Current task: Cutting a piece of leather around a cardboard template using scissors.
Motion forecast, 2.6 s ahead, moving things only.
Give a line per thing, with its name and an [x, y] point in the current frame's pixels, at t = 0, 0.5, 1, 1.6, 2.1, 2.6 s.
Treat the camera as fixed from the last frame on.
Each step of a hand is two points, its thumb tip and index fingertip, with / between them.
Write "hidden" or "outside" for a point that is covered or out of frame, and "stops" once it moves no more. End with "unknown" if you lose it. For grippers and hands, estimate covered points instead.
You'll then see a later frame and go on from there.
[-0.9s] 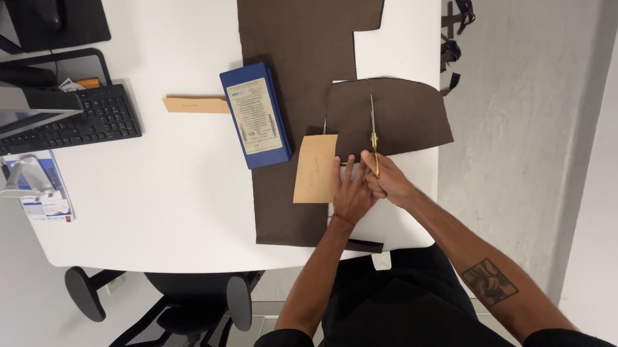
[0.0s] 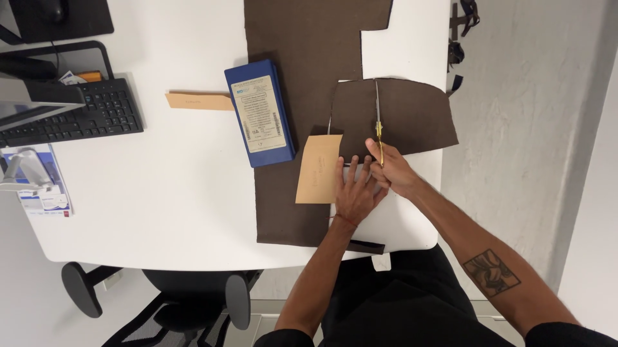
gold-handled scissors: [379, 129] [379, 123] [379, 119] [380, 109] [436, 119] [429, 165]
curved brown leather offcut: [416, 118] [416, 118] [416, 118] [416, 118] [417, 121] [400, 179]
left hand: [389, 185]/[376, 169] [390, 184]/[376, 168] [390, 184]/[377, 166] [390, 184]/[378, 165] [389, 185]/[385, 165] [376, 139]/[377, 115]
right hand: [373, 140]/[380, 159] [374, 132]/[381, 152] [374, 127]/[382, 146] [374, 119]/[384, 138] [413, 124]/[423, 125] [418, 174]/[412, 178]

